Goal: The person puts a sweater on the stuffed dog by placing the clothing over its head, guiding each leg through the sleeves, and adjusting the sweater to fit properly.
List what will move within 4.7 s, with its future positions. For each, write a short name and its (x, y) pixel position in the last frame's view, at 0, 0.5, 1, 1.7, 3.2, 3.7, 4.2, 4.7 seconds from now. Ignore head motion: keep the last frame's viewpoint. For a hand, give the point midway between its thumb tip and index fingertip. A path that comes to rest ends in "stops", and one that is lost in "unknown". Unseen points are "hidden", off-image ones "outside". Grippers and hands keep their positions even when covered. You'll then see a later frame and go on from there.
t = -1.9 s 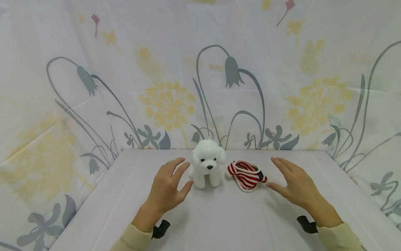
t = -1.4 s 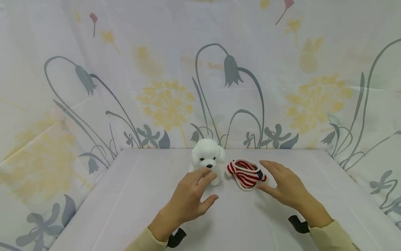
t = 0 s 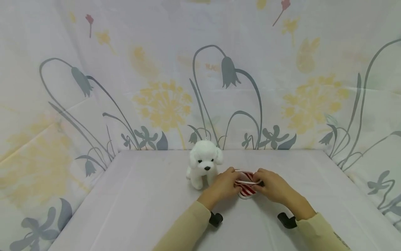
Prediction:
white stuffed dog: (204, 165) (204, 165) (204, 165) (204, 165) (204, 165) (196, 173) (199, 174) (200, 175)
red and white striped sweater: (246, 183) (240, 196) (219, 173) (205, 145) (202, 146) (204, 152) (206, 157) (206, 156)
left hand: (243, 182) (231, 191) (210, 170) (198, 143) (192, 156) (195, 164) (196, 167) (203, 173)
right hand: (254, 185) (247, 190) (230, 168) (215, 139) (219, 153) (223, 157) (223, 165) (218, 171)

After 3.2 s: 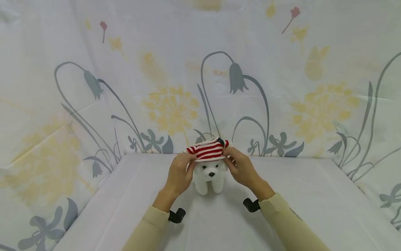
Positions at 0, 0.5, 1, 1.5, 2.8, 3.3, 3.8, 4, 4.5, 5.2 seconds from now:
white stuffed dog: (210, 173) (208, 176) (210, 178) (211, 179) (209, 179) (208, 181) (210, 183) stops
red and white striped sweater: (208, 151) (210, 157) (212, 161) (212, 161) (213, 156) (213, 156) (213, 159) stops
left hand: (198, 160) (201, 168) (202, 172) (209, 178) (209, 171) (207, 168) (213, 168) (215, 170) stops
right hand: (225, 158) (229, 162) (229, 171) (223, 176) (221, 172) stops

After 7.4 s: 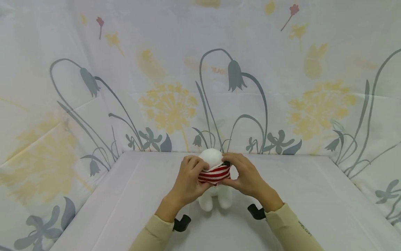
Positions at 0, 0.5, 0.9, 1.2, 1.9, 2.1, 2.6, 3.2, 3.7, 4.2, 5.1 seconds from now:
white stuffed dog: (214, 187) (214, 188) (214, 186) (214, 186) (215, 185) (214, 185) (214, 184) (214, 175) (212, 174) (207, 179) (204, 186)
red and white striped sweater: (215, 174) (215, 175) (214, 174) (214, 173) (214, 178) (214, 178) (214, 177) (214, 179) (213, 181) (208, 190) (206, 195)
left hand: (212, 176) (212, 177) (211, 174) (210, 173) (209, 176) (208, 176) (210, 173) (214, 174) (210, 164) (209, 163) (202, 171)
right hand: (222, 171) (226, 174) (226, 174) (225, 174) (222, 177) (222, 178) (219, 176) (218, 178) (219, 174) (218, 177) (219, 180)

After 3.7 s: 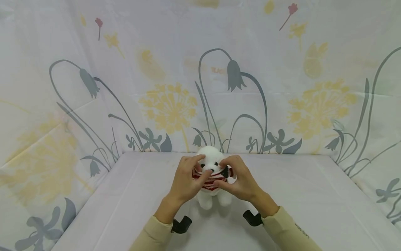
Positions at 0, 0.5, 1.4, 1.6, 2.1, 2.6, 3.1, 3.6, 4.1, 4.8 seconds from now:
white stuffed dog: (212, 174) (207, 179) (204, 186) (203, 186) (205, 185) (214, 184) (220, 183) (225, 180) (230, 177) (232, 175)
red and white striped sweater: (212, 181) (208, 190) (206, 195) (206, 195) (208, 195) (212, 197) (215, 191) (222, 188) (226, 183) (229, 178)
left hand: (209, 164) (209, 163) (202, 171) (200, 170) (201, 168) (212, 169) (213, 172) (215, 175) (212, 174) (220, 180)
right hand: (219, 174) (218, 177) (219, 179) (220, 181) (221, 182) (219, 177) (225, 172) (231, 165) (240, 156) (244, 155)

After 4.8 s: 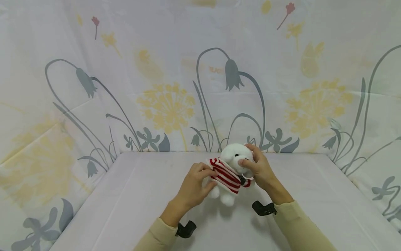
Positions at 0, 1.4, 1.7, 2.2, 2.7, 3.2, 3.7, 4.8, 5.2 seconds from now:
white stuffed dog: (231, 174) (229, 175) (231, 172) (232, 170) (224, 164) (223, 164) (218, 166) (221, 190) (222, 193)
red and white striped sweater: (227, 177) (218, 169) (218, 167) (221, 163) (219, 170) (220, 171) (217, 168) (219, 181) (219, 182)
left hand: (218, 180) (217, 180) (217, 177) (219, 178) (219, 174) (218, 173) (215, 172) (218, 175) (219, 178)
right hand: (242, 154) (221, 174) (220, 177) (226, 170) (221, 179) (220, 181) (222, 178) (221, 184) (225, 185)

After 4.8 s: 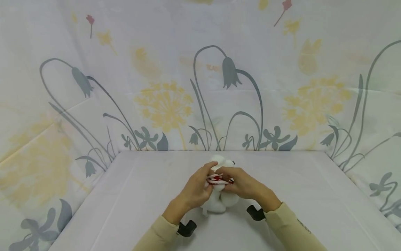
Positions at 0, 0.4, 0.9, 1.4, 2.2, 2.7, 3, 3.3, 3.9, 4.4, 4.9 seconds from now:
white stuffed dog: (219, 188) (220, 191) (220, 196) (220, 198) (219, 198) (220, 198) (221, 197) (220, 195) (217, 201) (218, 203) (220, 200)
red and white striped sweater: (217, 180) (217, 181) (217, 181) (216, 181) (217, 179) (216, 179) (215, 179) (214, 181) (220, 188) (224, 192) (226, 189)
left hand: (216, 174) (217, 176) (216, 175) (217, 177) (216, 178) (215, 178) (214, 180) (213, 180) (210, 175) (214, 180) (216, 182)
right hand: (219, 183) (223, 183) (218, 184) (219, 185) (220, 181) (221, 180) (220, 179) (221, 179) (218, 178) (220, 177) (223, 173)

